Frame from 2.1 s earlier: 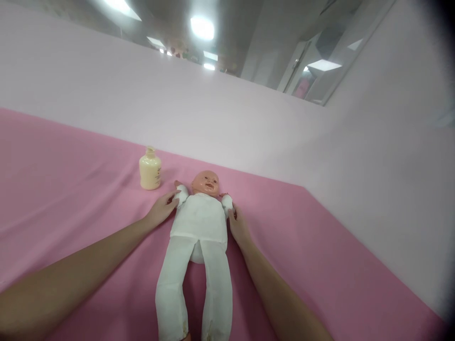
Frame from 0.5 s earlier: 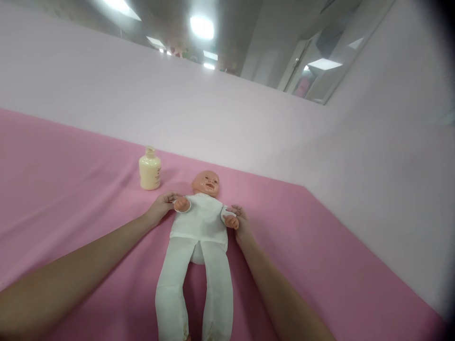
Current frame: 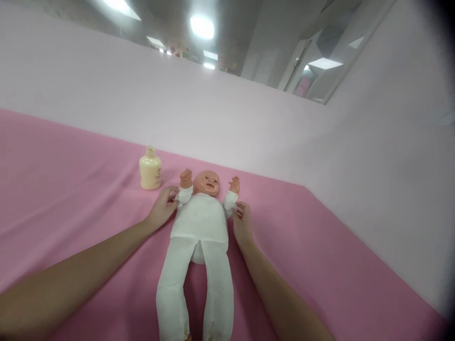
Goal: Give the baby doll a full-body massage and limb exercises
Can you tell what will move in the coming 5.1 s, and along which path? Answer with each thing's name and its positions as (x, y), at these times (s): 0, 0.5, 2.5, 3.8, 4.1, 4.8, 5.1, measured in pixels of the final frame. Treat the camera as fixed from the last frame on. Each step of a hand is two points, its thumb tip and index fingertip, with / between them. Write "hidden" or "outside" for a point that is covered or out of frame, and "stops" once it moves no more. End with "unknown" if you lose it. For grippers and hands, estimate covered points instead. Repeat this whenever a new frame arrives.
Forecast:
left hand: (178, 201)/(179, 191) (178, 200)/(183, 188) (180, 200)/(179, 192) (179, 205)/(172, 204) (180, 202)/(176, 201) (180, 199)/(181, 192) (180, 198)/(180, 189)

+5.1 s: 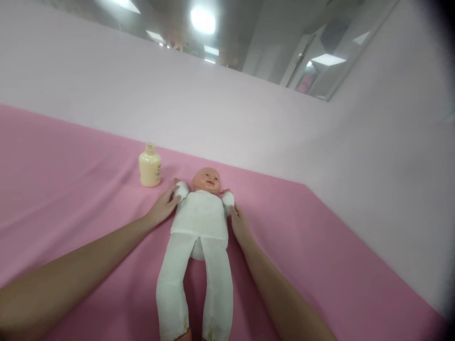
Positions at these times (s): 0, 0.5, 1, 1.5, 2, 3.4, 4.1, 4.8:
left hand: (180, 195)/(180, 186) (181, 199)/(180, 184) (177, 203)/(180, 198) (179, 197)/(181, 183) (180, 196)/(181, 188) (176, 201)/(178, 196) (178, 197)/(179, 191) (179, 198)/(177, 191)

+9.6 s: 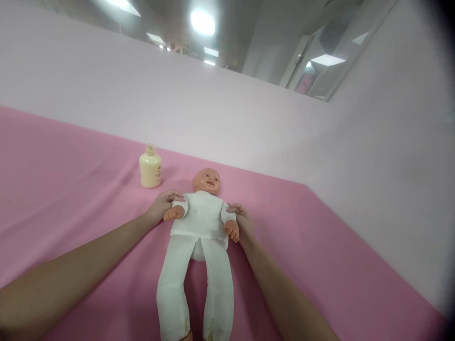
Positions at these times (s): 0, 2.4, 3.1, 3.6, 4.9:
left hand: (181, 202)/(182, 197) (181, 202)/(182, 197) (181, 196)/(181, 185) (181, 198)/(181, 186) (182, 200)/(183, 193)

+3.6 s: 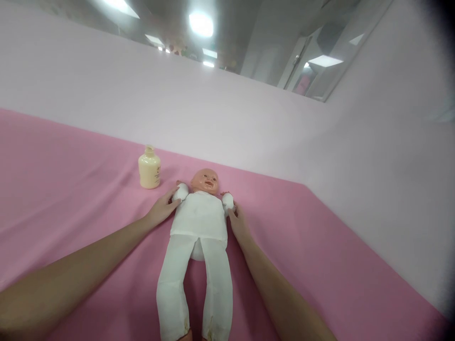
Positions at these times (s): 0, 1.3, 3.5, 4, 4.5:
left hand: (181, 199)/(180, 186) (182, 201)/(183, 194) (182, 204)/(184, 202) (185, 199)/(182, 195) (167, 184)/(172, 186)

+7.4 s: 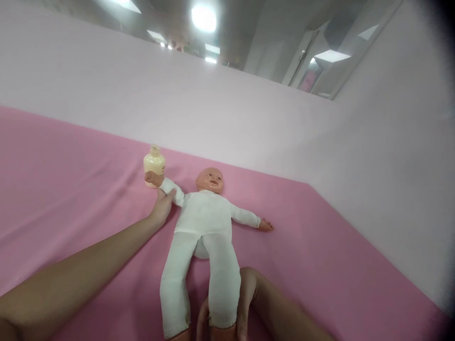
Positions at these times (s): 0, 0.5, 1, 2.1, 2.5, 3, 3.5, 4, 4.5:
left hand: (176, 188)/(170, 182) (189, 205)/(201, 197) (186, 206)/(202, 200) (183, 196)/(176, 184) (183, 195)/(176, 183) (187, 204)/(198, 199) (185, 205)/(199, 199) (186, 199)/(188, 192) (181, 194)/(176, 182)

